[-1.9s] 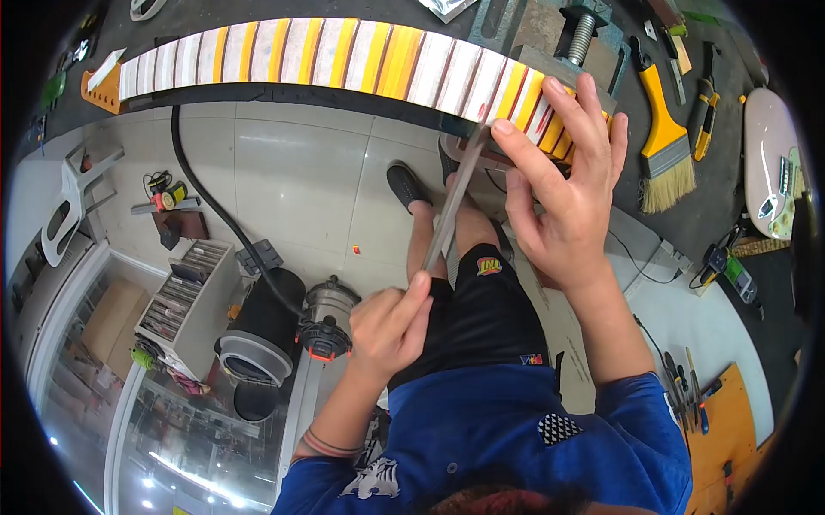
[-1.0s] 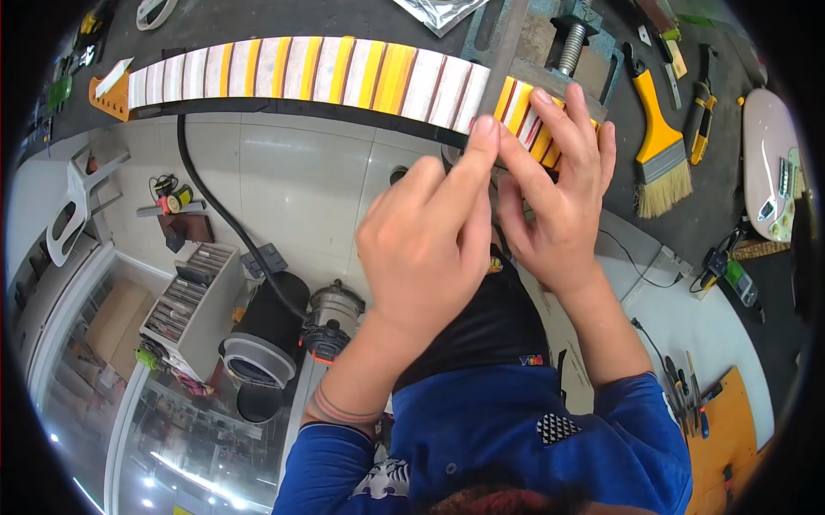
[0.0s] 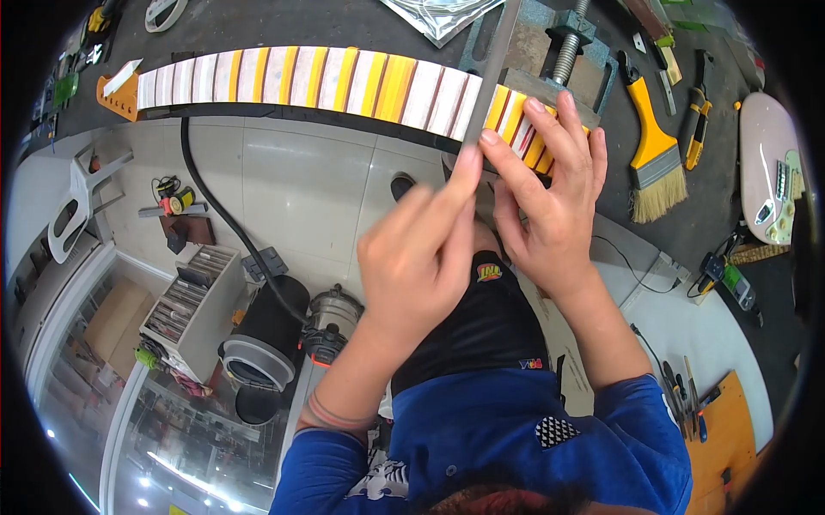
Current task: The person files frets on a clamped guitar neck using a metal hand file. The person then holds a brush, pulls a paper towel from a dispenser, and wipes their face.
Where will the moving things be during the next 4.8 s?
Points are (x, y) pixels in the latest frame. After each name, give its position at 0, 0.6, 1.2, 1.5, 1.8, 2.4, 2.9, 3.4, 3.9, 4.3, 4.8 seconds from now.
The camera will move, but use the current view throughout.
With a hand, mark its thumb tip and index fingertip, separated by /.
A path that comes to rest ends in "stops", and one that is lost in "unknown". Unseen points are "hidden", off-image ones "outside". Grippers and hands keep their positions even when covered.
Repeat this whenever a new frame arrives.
metal hand file with wooden handle: (481, 109) (452, 192) (462, 167) (446, 207) (486, 97) (462, 168) (446, 211) (441, 227) (450, 200) (460, 171) (444, 215)
left hand: (455, 216)/(467, 169) (428, 274)/(440, 238) (438, 261)/(448, 221) (425, 284)/(432, 253) (460, 206)/(472, 156) (431, 262)/(442, 229) (424, 282)/(431, 256) (417, 296)/(427, 273) (427, 272)/(437, 242) (430, 263)/(440, 231) (422, 286)/(429, 260)

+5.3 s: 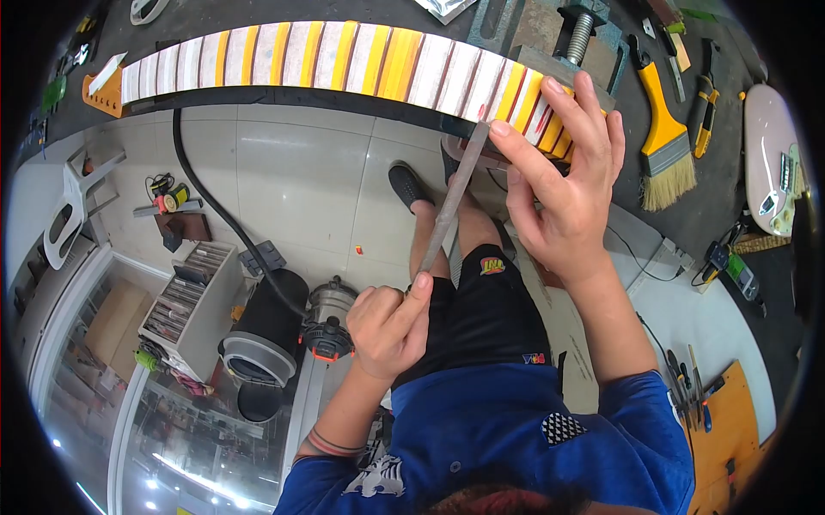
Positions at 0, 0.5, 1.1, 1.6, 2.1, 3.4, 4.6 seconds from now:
metal hand file with wooden handle: (445, 216) (453, 198) (467, 161) (475, 141) (433, 245) (479, 150) (445, 218)
left hand: (422, 291)/(431, 269) (426, 269)/(441, 238) (441, 252)/(452, 216) (447, 241)/(460, 201) (417, 316)/(418, 297) (452, 244)/(456, 196) (425, 301)/(421, 264)

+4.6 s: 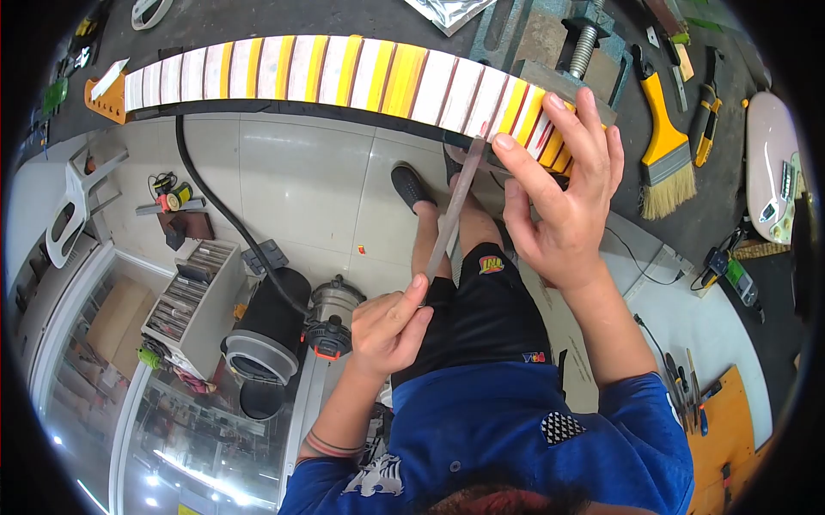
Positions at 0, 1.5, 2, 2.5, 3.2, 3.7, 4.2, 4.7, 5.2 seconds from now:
metal hand file with wooden handle: (446, 227) (310, 387) (327, 469) (284, 501) (215, 481) (175, 497) outside outside outside
yellow paint brush: (664, 139) (665, 129) (776, 220) (620, 270) outside outside outside outside (678, 122)
left hand: (426, 307)/(423, 272) (354, 444)/(307, 413) (373, 493)/(327, 466) (326, 509)/(293, 485) (229, 496)/(216, 466) outside/(183, 487) outside/(194, 509) outside outside/(252, 494)
right hand: (526, 179)/(492, 145) (667, 140)/(677, 113) unknown

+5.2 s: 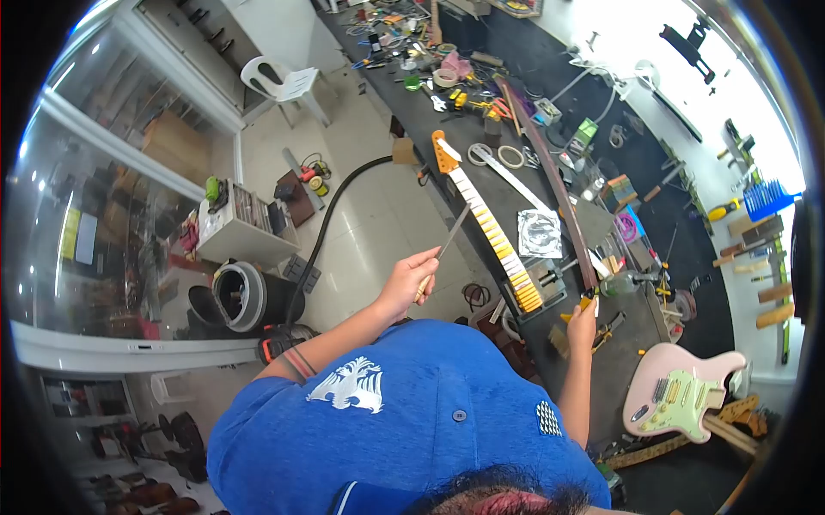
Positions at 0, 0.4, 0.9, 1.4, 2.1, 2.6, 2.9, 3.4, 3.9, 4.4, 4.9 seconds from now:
metal hand file with wooden handle: (446, 246) (442, 245) (439, 232) (387, 199) (302, 177) (293, 185) (301, 188) (325, 196) (366, 238) (379, 252) (383, 261)
left hand: (436, 261)/(440, 250) (434, 259)/(439, 249) (430, 243)/(441, 248) (383, 206)/(393, 213) (299, 188)/(304, 190) (289, 194)/(296, 195) (296, 197)/(303, 198) (320, 208)/(328, 208) (363, 256)/(366, 251) (377, 272)/(380, 264) (380, 280)/(384, 272)
right hand: (578, 305)/(593, 296) (570, 298)/(581, 280) (561, 292)/(564, 276) (507, 266)/(506, 251) (393, 244)/(393, 233) (378, 238)/(379, 228) (388, 254)/(391, 243) (409, 260)/(409, 254) (447, 270)/(445, 284) (454, 286)/(453, 301) (455, 295)/(453, 306)

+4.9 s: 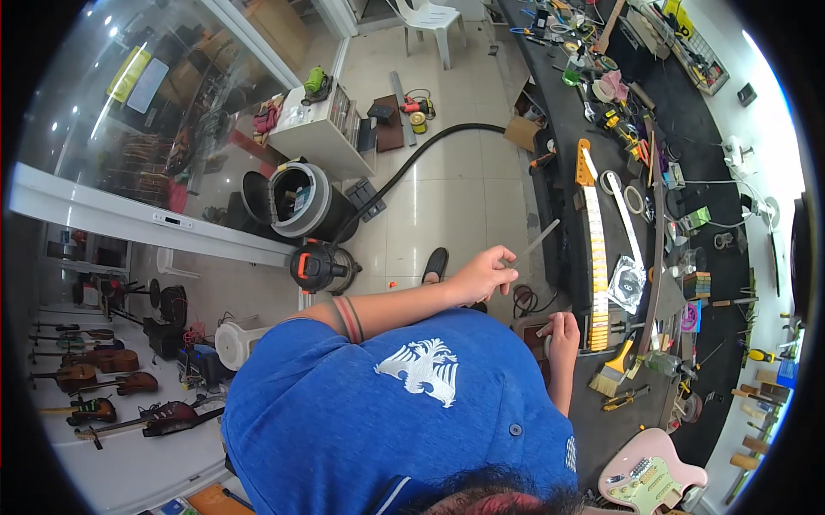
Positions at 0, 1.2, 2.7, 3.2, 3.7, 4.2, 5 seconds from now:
metal hand file with wooden handle: (523, 254) (518, 260) (545, 264) (577, 306) (573, 309) (556, 309) (549, 315)
left hand: (515, 273)/(515, 263) (509, 279)/(509, 270) (524, 276)/(533, 266) (538, 315)/(555, 310) (541, 323)/(559, 317) (536, 324)/(554, 319) (535, 284)/(537, 285)
right hand: (559, 313)/(550, 321) (547, 317)/(540, 324) (550, 322)/(544, 324) (571, 304)/(556, 299) (572, 308)/(556, 304) stops

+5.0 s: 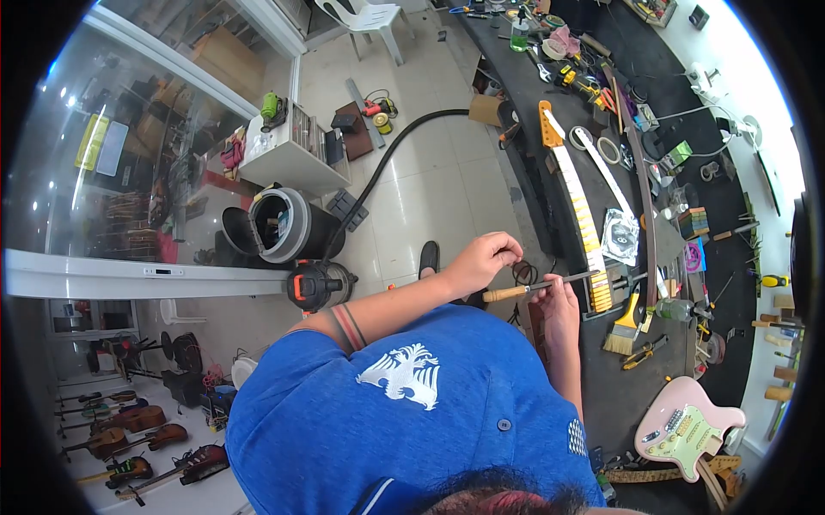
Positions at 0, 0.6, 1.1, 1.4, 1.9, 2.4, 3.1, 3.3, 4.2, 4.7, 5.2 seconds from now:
metal hand file with wooden handle: (539, 286) (536, 285) (539, 288) (543, 283) (551, 274) (549, 278) (540, 281) (540, 281) (542, 278) (563, 257) (493, 137)
left hand: (515, 257)/(517, 258) (514, 265)/(517, 266) (517, 266)/(521, 264) (522, 265)/(522, 261) (526, 281)/(533, 266) (522, 292)/(534, 272) (515, 264)/(517, 266) (515, 268)/(516, 271) (597, 257)/(624, 238) (541, 270)/(547, 255) (477, 149)/(482, 146)
right hand: (559, 278)/(546, 277) (557, 278)/(543, 277) (553, 280)/(539, 279) (553, 279)/(537, 278) (548, 273)/(533, 270) (547, 276)/(531, 273) (552, 277)/(535, 276) (552, 277)/(535, 275) (555, 273)/(539, 273) (568, 256)/(552, 252) (522, 178)/(513, 195)

